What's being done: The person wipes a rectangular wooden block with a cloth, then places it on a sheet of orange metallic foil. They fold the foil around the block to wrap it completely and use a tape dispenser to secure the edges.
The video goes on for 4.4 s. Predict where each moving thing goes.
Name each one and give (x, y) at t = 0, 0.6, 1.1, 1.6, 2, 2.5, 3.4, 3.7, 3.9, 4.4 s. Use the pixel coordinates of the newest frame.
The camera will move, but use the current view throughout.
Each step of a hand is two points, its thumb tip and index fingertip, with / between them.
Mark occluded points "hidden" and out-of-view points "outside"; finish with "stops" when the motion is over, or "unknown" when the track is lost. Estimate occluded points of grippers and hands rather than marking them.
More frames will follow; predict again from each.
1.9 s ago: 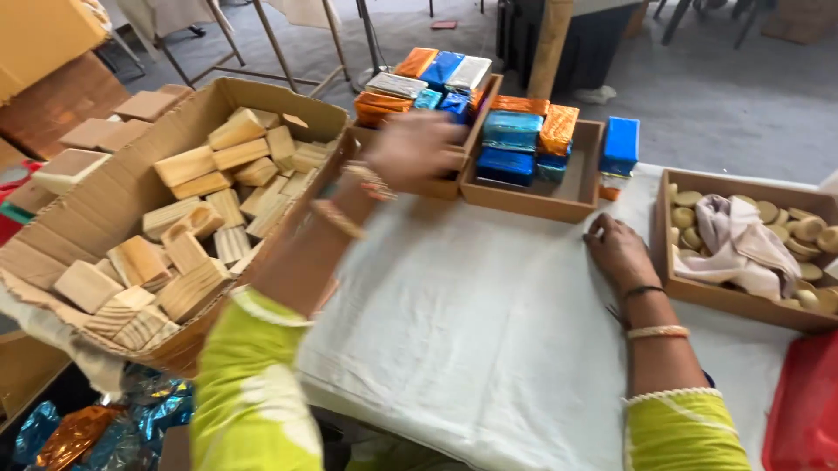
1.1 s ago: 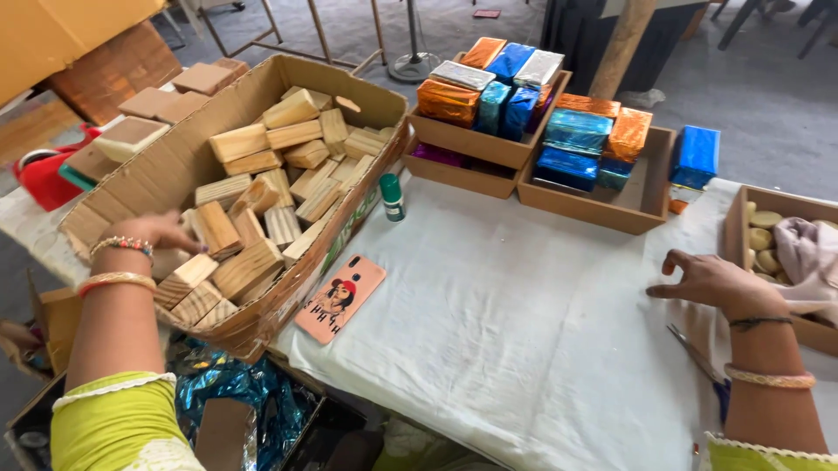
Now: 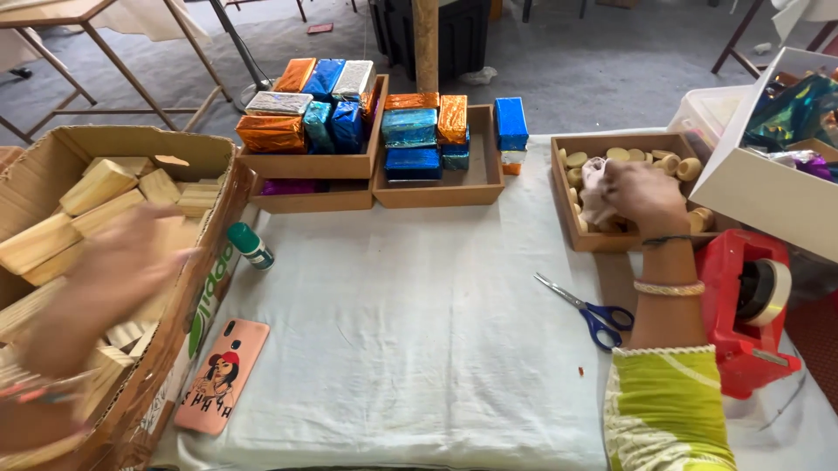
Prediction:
rectangular wooden block with swivel lid: (155, 251) (425, 231) (416, 209) (418, 211) (434, 215) (447, 189) (407, 174) (421, 190) (436, 202) (478, 253)
pale pink cloth: (600, 191) (442, 171) (464, 209) (465, 199) (473, 199) (509, 198) (474, 177) (473, 198) (487, 193) (526, 189)
left hand: (191, 247)/(171, 212) (423, 184)/(456, 178) (444, 183)/(439, 184) (456, 192)/(441, 183) (454, 190)/(446, 182) (488, 204)/(464, 187) (438, 175)/(427, 175) (435, 176)/(426, 181) (446, 185)/(440, 188) (475, 224)/(473, 220)
right hand: (599, 205)/(606, 182) (439, 209)/(441, 173) (473, 210)/(455, 203) (473, 203)/(464, 193) (465, 198)/(462, 188) (511, 195)/(516, 188) (450, 232)/(451, 201) (460, 231)/(455, 216) (476, 208)/(475, 186) (525, 172)/(532, 148)

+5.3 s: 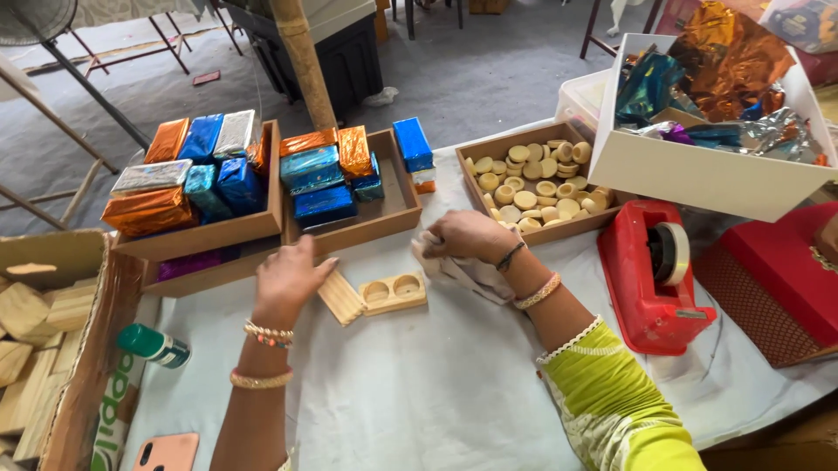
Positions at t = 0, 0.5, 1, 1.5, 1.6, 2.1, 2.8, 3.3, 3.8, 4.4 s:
pale pink cloth: (461, 266) (615, 91) (636, 86) (412, 176) (406, 177) (420, 197) (516, 138) (615, 102) (623, 102) (606, 109)
small round wooden cup: hidden hidden hidden (417, 159) (419, 167) (404, 208) (403, 280) (407, 279) stops
left hand: (341, 266)/(312, 261) (515, 194)/(520, 179) (512, 184)/(522, 167) (382, 158)/(411, 152) (385, 169)/(409, 163) (403, 199)/(414, 193) (407, 278)/(406, 268) (509, 196)/(514, 190) (529, 189)/(536, 176) (537, 192)/(533, 171)
right hand: (430, 256)/(445, 251) (582, 76)/(594, 91) (540, 97)/(558, 98) (418, 193)/(422, 166) (416, 205)/(414, 182) (425, 183)/(434, 190) (552, 103)/(537, 125) (680, 99)/(651, 84) (668, 97)/(657, 72) (648, 85)/(619, 87)

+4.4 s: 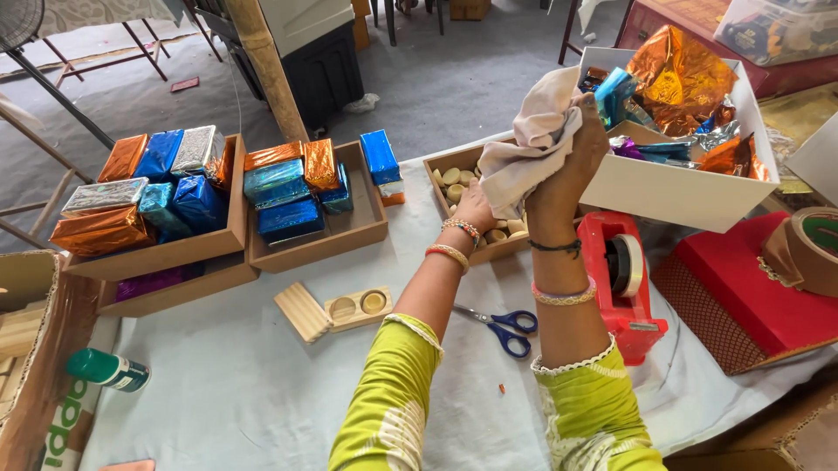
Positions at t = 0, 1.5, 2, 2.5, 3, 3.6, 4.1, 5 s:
rectangular wooden block with swivel lid: (339, 310) (339, 310) (339, 310) (339, 310) (347, 305) (334, 290) (326, 295) (326, 295)
pale pink cloth: (530, 144) (363, 216) (409, 218) (396, 254) (423, 256) stops
small round wooden cup: hidden (349, 241) (353, 303) (354, 304) hidden hidden hidden hidden
orange metallic foil sheet: (678, 79) (678, 79) (678, 79) (678, 79) (678, 79) (678, 79) (678, 79) (693, 65)
left hand: (506, 207)/(503, 185) (335, 231)/(348, 223) (352, 303)/(350, 291) (318, 286)/(290, 277) (373, 325)/(363, 272) (337, 296)/(341, 271) (344, 300)/(337, 253) (467, 233)/(461, 220)
right hand: (597, 106)/(570, 107) (366, 228)/(371, 209) (412, 228)/(421, 208) (384, 261)/(387, 228) (405, 318)/(391, 277) (406, 293)/(391, 251) (420, 253)/(406, 214) (733, 73)/(739, 67)

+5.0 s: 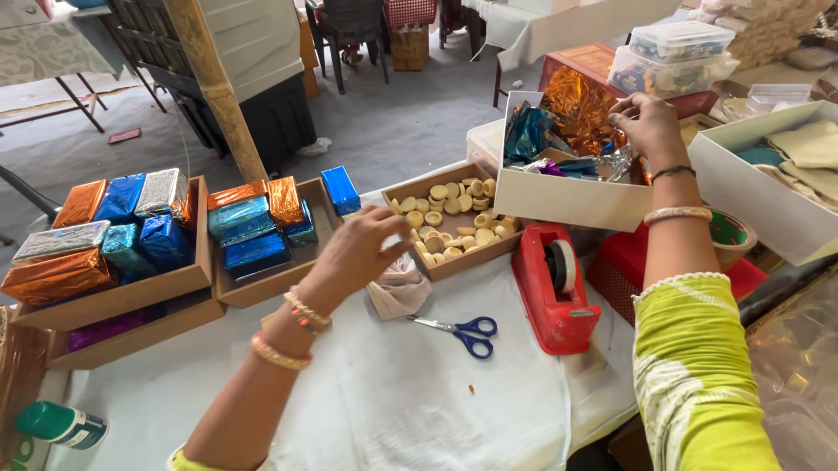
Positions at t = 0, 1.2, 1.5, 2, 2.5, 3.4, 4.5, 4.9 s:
orange metallic foil sheet: (583, 107) (580, 123) (574, 106) (574, 106) (574, 106) (561, 101) (555, 89) (598, 56)
left hand: (410, 246)/(405, 236) (522, 333)/(520, 324) (518, 335)/(517, 328) (513, 284)/(508, 278) (525, 153)/(528, 142) (536, 149)/(526, 156) (518, 80)/(513, 74) (539, 34)/(533, 27)
right hand: (612, 113)/(616, 109) (578, 121)/(590, 85) (541, 154)/(538, 140) (547, 173)/(550, 135) (545, 165)/(541, 135) (572, 99)/(589, 95) (579, 119)/(574, 110) (579, 95)/(559, 98)

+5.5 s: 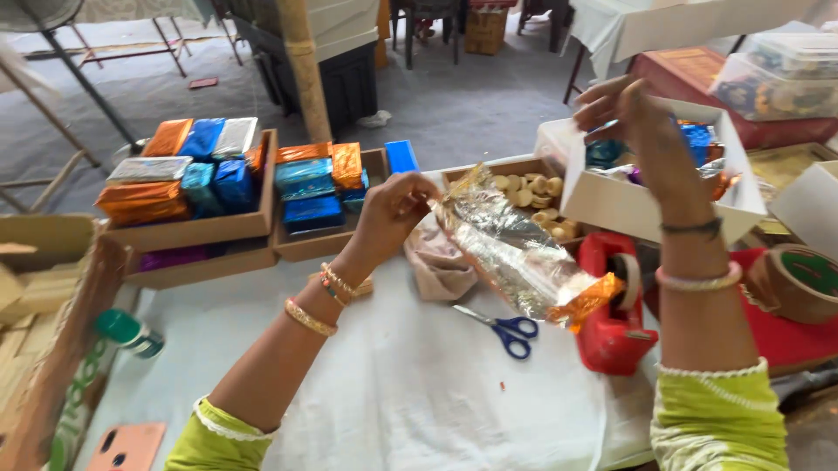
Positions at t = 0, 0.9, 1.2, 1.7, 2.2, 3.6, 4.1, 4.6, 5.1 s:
rectangular wooden block with swivel lid: (351, 287) (351, 287) (351, 287) (351, 287) (351, 287) (377, 260) (373, 316) (375, 313) (367, 295)
orange metallic foil sheet: (517, 251) (373, 329) (375, 341) (384, 327) (378, 332) (370, 341) (371, 338) (370, 337) (358, 313)
left hand: (433, 206)/(433, 194) (355, 291)/(351, 290) (349, 281)/(353, 270) (347, 297)/(345, 272) (403, 332)/(393, 311) (387, 334)/(385, 293) (331, 269)/(359, 269) (358, 290)/(350, 274) (334, 268)/(327, 264)
right hand: (643, 81)/(595, 97) (376, 285)/(371, 272) (389, 256)/(367, 271) (398, 273)/(395, 256) (400, 273)/(407, 262) (390, 281)/(390, 248) (394, 336)/(378, 308) (392, 338)/(380, 304) (384, 316)/(370, 287)

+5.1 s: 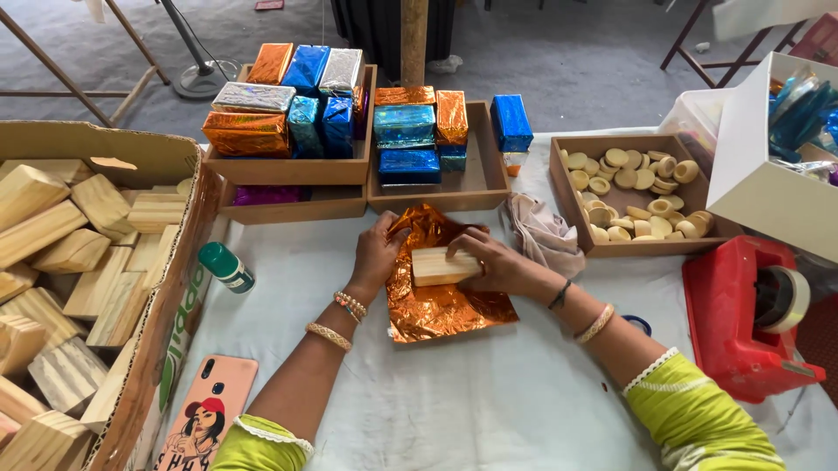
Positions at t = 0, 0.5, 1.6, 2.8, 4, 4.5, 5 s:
orange metallic foil sheet: (443, 285) (434, 273) (441, 247) (438, 262) (440, 283) stops
left hand: (409, 228)/(401, 223) (406, 225)/(401, 222) (408, 240)/(411, 233) (390, 240)/(401, 221) (384, 233)/(390, 230) (394, 239)/(395, 227) (397, 275)/(400, 271)
right hand: (462, 288)/(450, 256) (459, 286)/(445, 252) (462, 251)/(477, 198) (488, 229)/(477, 226) (490, 224)/(485, 221) (486, 234)/(488, 217) (490, 273)/(484, 270)

